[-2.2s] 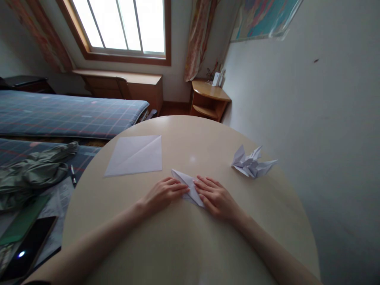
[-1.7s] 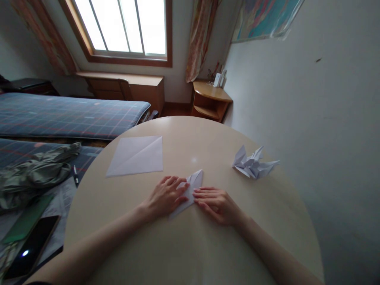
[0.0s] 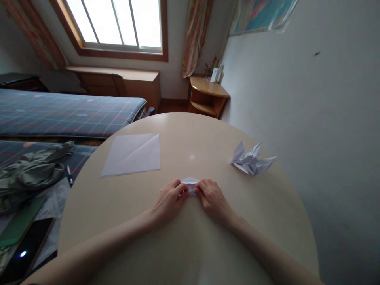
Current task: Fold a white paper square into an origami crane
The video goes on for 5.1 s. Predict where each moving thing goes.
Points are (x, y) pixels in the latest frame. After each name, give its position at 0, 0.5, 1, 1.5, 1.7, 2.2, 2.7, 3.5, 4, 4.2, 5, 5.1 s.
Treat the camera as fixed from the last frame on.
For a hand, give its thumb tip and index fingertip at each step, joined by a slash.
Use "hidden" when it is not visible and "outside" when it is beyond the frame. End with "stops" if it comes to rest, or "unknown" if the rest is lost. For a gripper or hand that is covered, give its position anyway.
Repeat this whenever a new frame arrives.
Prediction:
left hand: (187, 192)/(187, 196) (187, 191)/(186, 194) (188, 191)/(185, 194) (188, 190)/(185, 192) (188, 190)/(185, 193) (190, 191)/(185, 192) (187, 191)/(181, 189) (186, 193)/(189, 185) (183, 197)/(194, 194) (184, 198)/(192, 194) (186, 196)/(190, 195) (185, 193)/(187, 194)
right hand: (196, 188)/(196, 193) (196, 190)/(197, 192) (195, 189)/(196, 191) (196, 188)/(196, 191) (196, 188)/(196, 191) (196, 188)/(195, 190) (195, 188)/(196, 189) (206, 189)/(208, 187) (206, 191)/(196, 187) (202, 193)/(195, 189) (199, 196)/(191, 195) (200, 195)/(191, 196)

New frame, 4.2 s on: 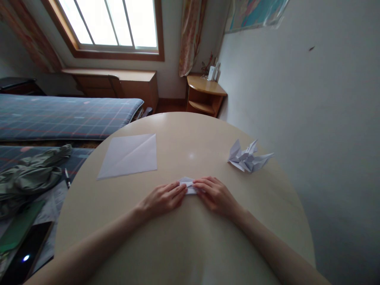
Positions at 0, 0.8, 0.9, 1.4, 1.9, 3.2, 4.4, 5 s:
left hand: (181, 198)/(189, 193) (183, 195)/(187, 195) (182, 193)/(184, 194) (182, 187)/(183, 187) (185, 196)/(179, 190) (183, 200)/(179, 204) (182, 199)/(183, 201) (182, 197)/(187, 195)
right hand: (199, 192)/(192, 188) (196, 195)/(188, 195) (197, 194)/(188, 195) (195, 187)/(192, 186) (196, 187)/(194, 188) (197, 202)/(191, 197) (196, 197)/(189, 195) (198, 198)/(192, 196)

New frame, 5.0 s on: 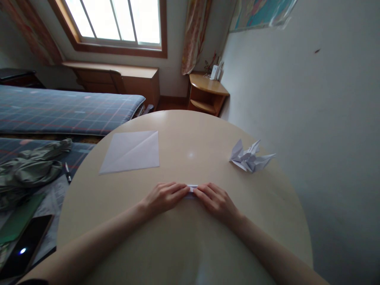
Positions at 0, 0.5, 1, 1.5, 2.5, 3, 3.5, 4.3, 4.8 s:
left hand: (184, 194)/(189, 192) (184, 197)/(188, 194) (186, 200)/(190, 196) (183, 195)/(183, 195) (185, 194)/(184, 193) (186, 194)/(187, 192) (186, 196)/(185, 185) (190, 189)/(184, 189) (188, 186)/(184, 190)
right hand: (200, 195)/(193, 193) (201, 198)/(196, 196) (197, 201)/(195, 201) (200, 195)/(200, 198) (192, 191)/(190, 192) (194, 185)/(193, 187) (194, 190)/(197, 192) (190, 192)/(194, 197) (192, 191)/(193, 195)

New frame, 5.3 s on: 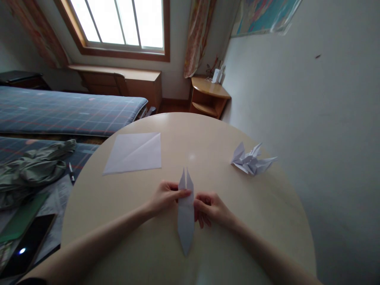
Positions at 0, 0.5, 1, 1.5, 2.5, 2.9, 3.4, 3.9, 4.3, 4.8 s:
partly folded white paper crane: (186, 211) (178, 225) (176, 223) (178, 209) (180, 211) stops
left hand: (191, 192)/(189, 199) (193, 210)/(188, 214) (193, 210)/(187, 214) (195, 201)/(188, 209) (196, 204)/(192, 211) (194, 206)/(191, 213) (195, 206)/(188, 214) (195, 208)/(184, 216) stops
right hand: (193, 200)/(196, 211) (190, 202)/(191, 202) (194, 191)/(198, 197) (207, 183)/(208, 195) (196, 195)/(202, 199) (197, 196)/(200, 195) (200, 197)/(206, 197) (201, 198)/(208, 198) (203, 196)/(207, 185) (210, 184)/(204, 182)

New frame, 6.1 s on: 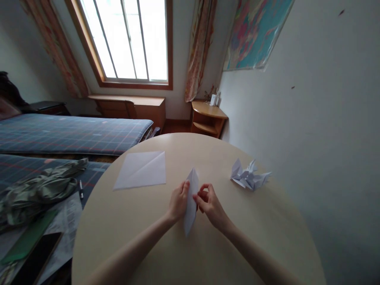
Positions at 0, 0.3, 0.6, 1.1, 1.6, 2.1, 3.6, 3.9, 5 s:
partly folded white paper crane: (191, 201) (197, 201) (197, 206) (198, 210) (198, 208) (198, 206) (196, 205) (197, 204) (197, 208)
left hand: (190, 180)/(191, 189) (193, 189)/(187, 181) (191, 196)/(191, 195) (193, 202)/(192, 199) (194, 204)/(192, 199) (194, 204)/(193, 200) (196, 199)/(190, 201) (196, 198)/(190, 198) (196, 196)/(194, 204)
right hand: (194, 193)/(201, 192) (199, 192)/(204, 192) (201, 197)/(201, 198) (207, 204)/(203, 200) (206, 207)/(203, 199) (201, 204)/(202, 201) (198, 200)/(201, 201) (198, 197)/(201, 201) (198, 196)/(198, 201)

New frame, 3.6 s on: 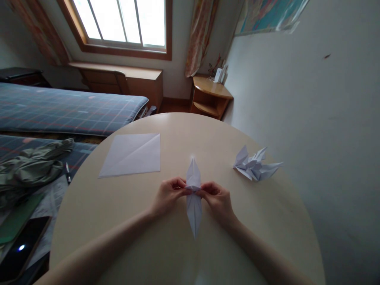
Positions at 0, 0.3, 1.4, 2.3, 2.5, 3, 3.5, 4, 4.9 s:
left hand: (194, 190)/(187, 191) (194, 189)/(187, 189) (193, 187)/(191, 194) (196, 193)/(190, 199) (195, 192)/(190, 198) (191, 185)/(187, 187) (192, 190)/(191, 187) (190, 184)/(191, 176) (192, 193)/(192, 190)
right hand: (196, 191)/(199, 191) (196, 188)/(200, 192) (196, 187)/(196, 192) (198, 185)/(196, 191) (195, 189)/(197, 197) (195, 197)/(200, 202) (196, 197)/(191, 197) (200, 186)/(203, 180) (201, 197)/(201, 189)

